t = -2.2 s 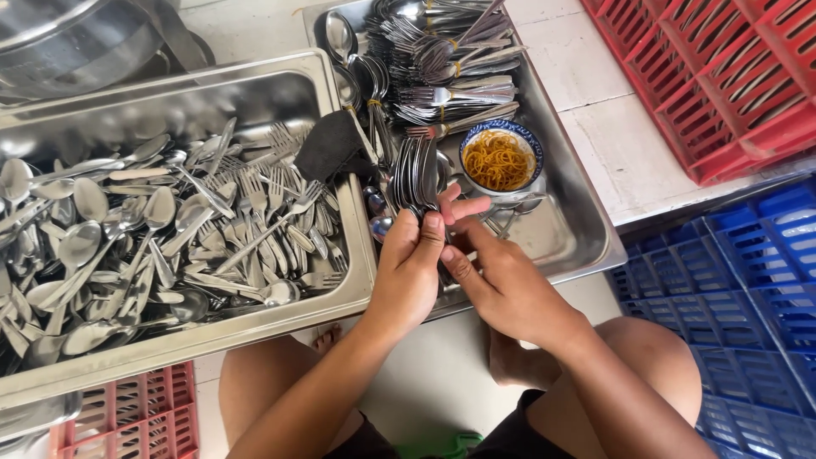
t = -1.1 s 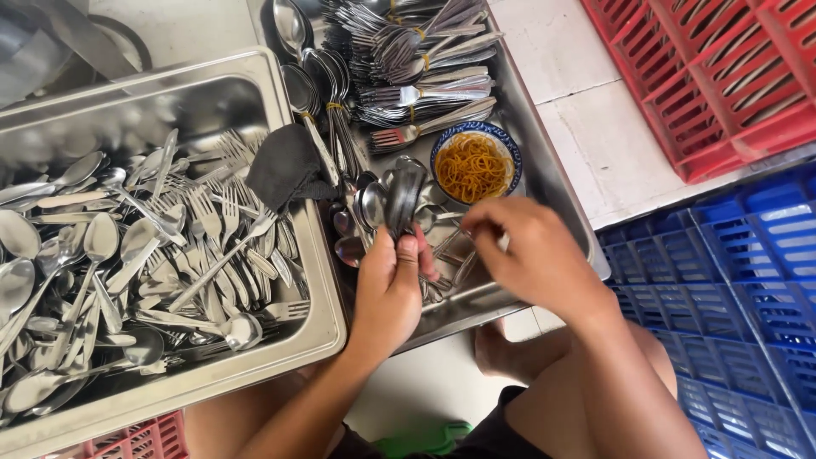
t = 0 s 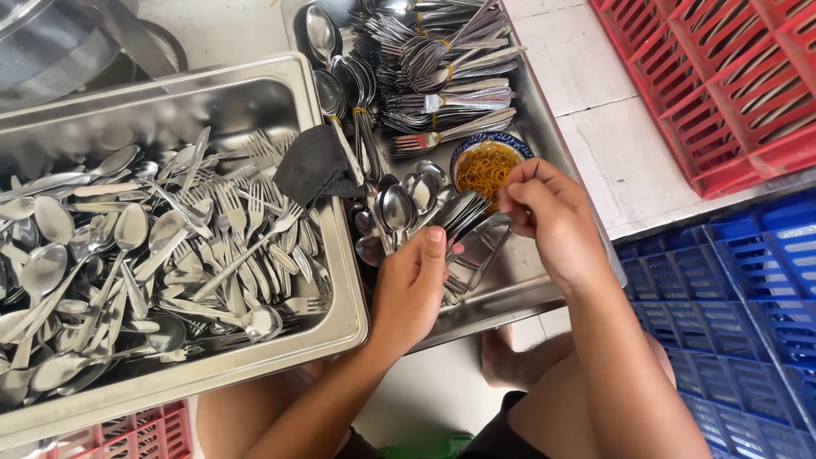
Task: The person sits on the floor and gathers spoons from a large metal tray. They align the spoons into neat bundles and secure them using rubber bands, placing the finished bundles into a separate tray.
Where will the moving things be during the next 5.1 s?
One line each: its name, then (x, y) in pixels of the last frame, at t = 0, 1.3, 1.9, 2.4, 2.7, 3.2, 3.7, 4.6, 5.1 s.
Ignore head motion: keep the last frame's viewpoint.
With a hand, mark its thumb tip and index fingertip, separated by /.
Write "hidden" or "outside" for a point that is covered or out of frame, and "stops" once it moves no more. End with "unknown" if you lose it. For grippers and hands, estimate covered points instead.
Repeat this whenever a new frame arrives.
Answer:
bundle of steel spoons: (449, 232) (429, 228) (468, 278) (496, 293) (454, 259) (463, 292) (417, 249) (457, 268) (450, 273)
yellow rubber band: (505, 191) (532, 302) (545, 290) (571, 325) (462, 297) (536, 260) (510, 279) (558, 258) (451, 283)
left hand: (435, 231)/(456, 265) (407, 224)/(439, 266) (471, 307)/(459, 291) (474, 316)/(460, 316) (437, 283)/(441, 270) (447, 297)/(443, 339) (404, 270)/(424, 301) (450, 292)/(466, 309) (440, 275)/(446, 300)
right hand: (514, 187)/(509, 189) (563, 294)/(543, 323) (556, 353)/(486, 207) (595, 341)/(533, 312) (489, 327)/(474, 273) (521, 238)/(496, 226) (611, 301)/(607, 339) (536, 292)/(528, 209) (470, 287)/(462, 289)

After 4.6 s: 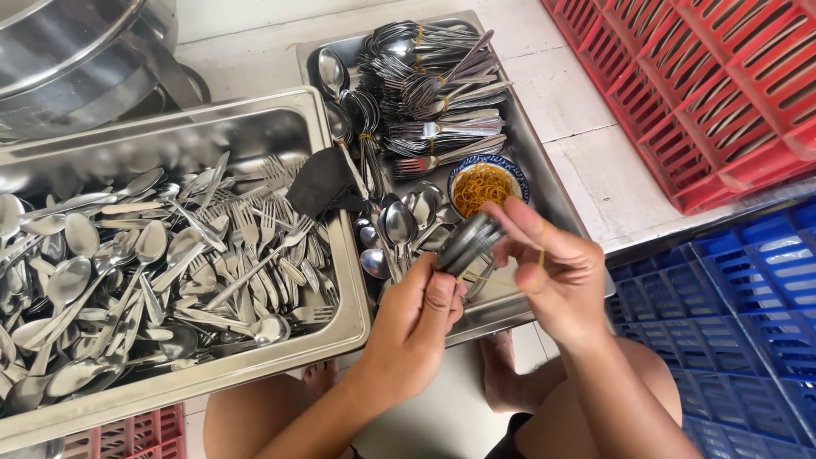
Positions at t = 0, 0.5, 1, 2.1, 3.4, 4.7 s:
bundle of steel spoons: (453, 259) (449, 264) (414, 250) (431, 226) (369, 161) (361, 150)
yellow rubber band: (541, 247) (449, 270) (419, 246) (427, 212) hidden (353, 145)
left hand: (446, 277)/(461, 298) (437, 267)/(444, 292) (411, 253)/(441, 254) (406, 251)/(366, 200) (377, 257)/(346, 214) (430, 317)/(408, 266)
right hand: (521, 276)/(513, 207) (464, 272)/(457, 275) (458, 263)/(468, 270) (421, 253)/(420, 262) (358, 178)/(370, 160) (410, 284)/(420, 290)

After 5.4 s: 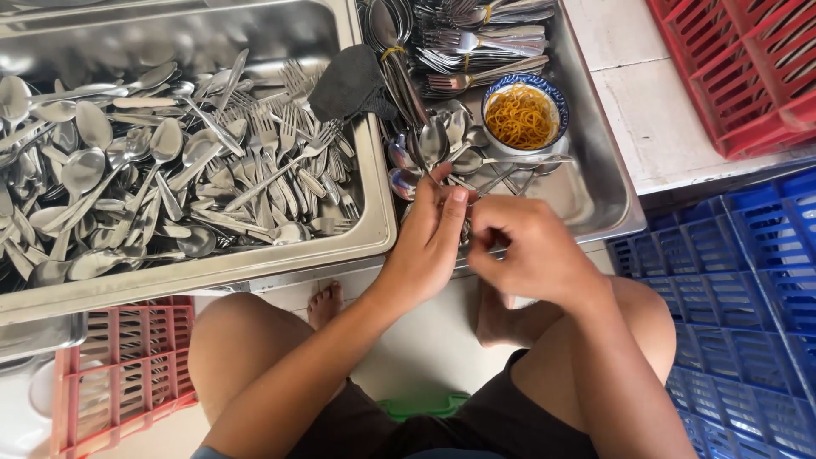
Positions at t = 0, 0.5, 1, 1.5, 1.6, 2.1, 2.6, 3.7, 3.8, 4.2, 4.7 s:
bundle of steel spoons: (395, 64) (395, 64) (395, 64) (393, 37) (392, 34) outside outside outside stops
yellow rubber band: (391, 51) (391, 51) (391, 51) (393, 31) (393, 30) outside hidden hidden hidden hidden outside
steel spoon: (423, 172) (426, 167) (407, 104) (384, 86) (383, 88) (382, 89) (374, 88) (372, 92) (369, 90) (370, 87) (373, 93)
bundle of steel spoons: (394, 41) (394, 41) (394, 41) (394, 41) (394, 41) (394, 41) (394, 41) outside outside outside outside
left hand: (458, 190)/(451, 167) (432, 180)/(453, 208) (405, 120)/(427, 137) (389, 111)/(403, 117) (388, 111)/(404, 120) (380, 111)/(403, 125) (374, 107)/(398, 120) (371, 112)/(395, 126) (369, 109)/(393, 123) (369, 108)/(393, 122) (369, 112)/(397, 129)
right hand: (473, 242)/(481, 245) (475, 199)/(487, 210) (427, 103)/(432, 96) (398, 42)/(412, 56) (398, 46)/(412, 57) outside outside (392, 6)/(405, 9) outside outside (364, 52)/(372, 58)

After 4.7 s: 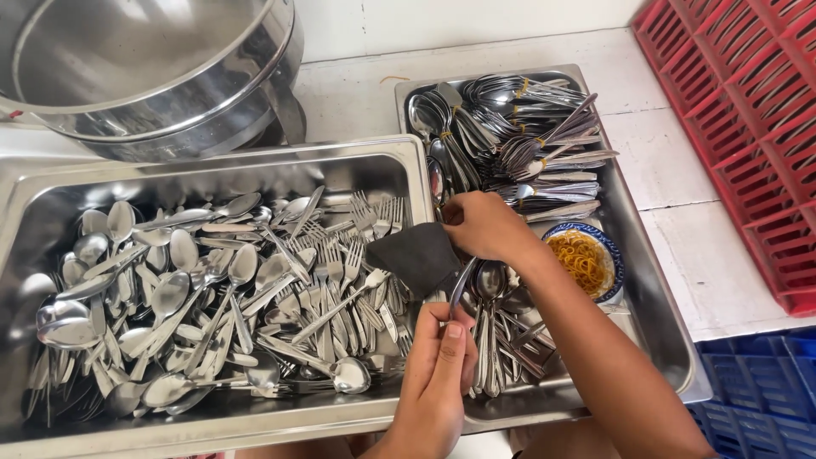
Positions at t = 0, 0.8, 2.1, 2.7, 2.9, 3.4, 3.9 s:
steel spoon: (456, 298) (453, 295) (451, 299) (451, 299) (452, 297) (450, 297) (466, 313)
bundle of steel spoons: (440, 204) (427, 126) (436, 151) (436, 151) hidden hidden hidden
bundle of steel spoons: hidden hidden (448, 206) (468, 216) (467, 163) (440, 158) (445, 171)
left hand: (454, 322)/(476, 332) (454, 320)/(473, 328) (452, 327)/(470, 331) (452, 327)/(471, 331) (454, 326)/(473, 331) (450, 327)/(468, 331) (464, 337)/(485, 335)
right hand: (437, 227)/(442, 223) (425, 141)/(432, 121) (448, 222)/(452, 222) (486, 222)/(494, 240) (478, 182)/(473, 182) (442, 179)/(448, 161) (479, 232)/(482, 207)

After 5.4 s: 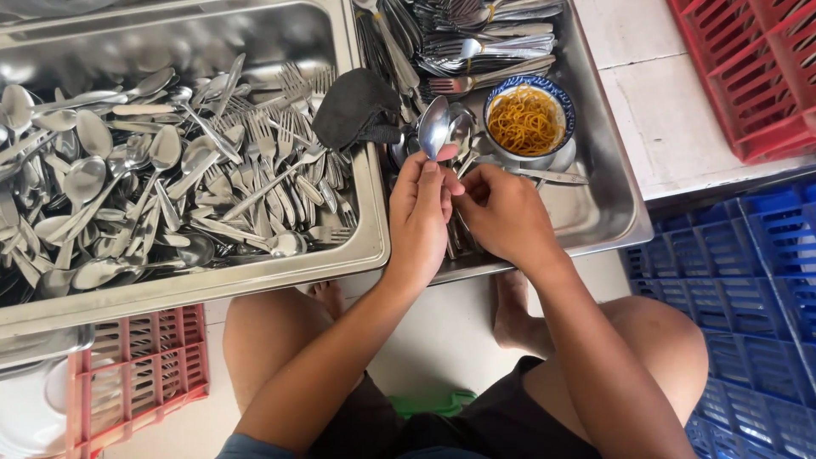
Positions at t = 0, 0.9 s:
steel spoon: (432, 150) (454, 150)
left hand: (432, 167)/(454, 151) (469, 164)/(473, 148)
right hand: (459, 193)/(465, 195) (480, 176)/(486, 174)

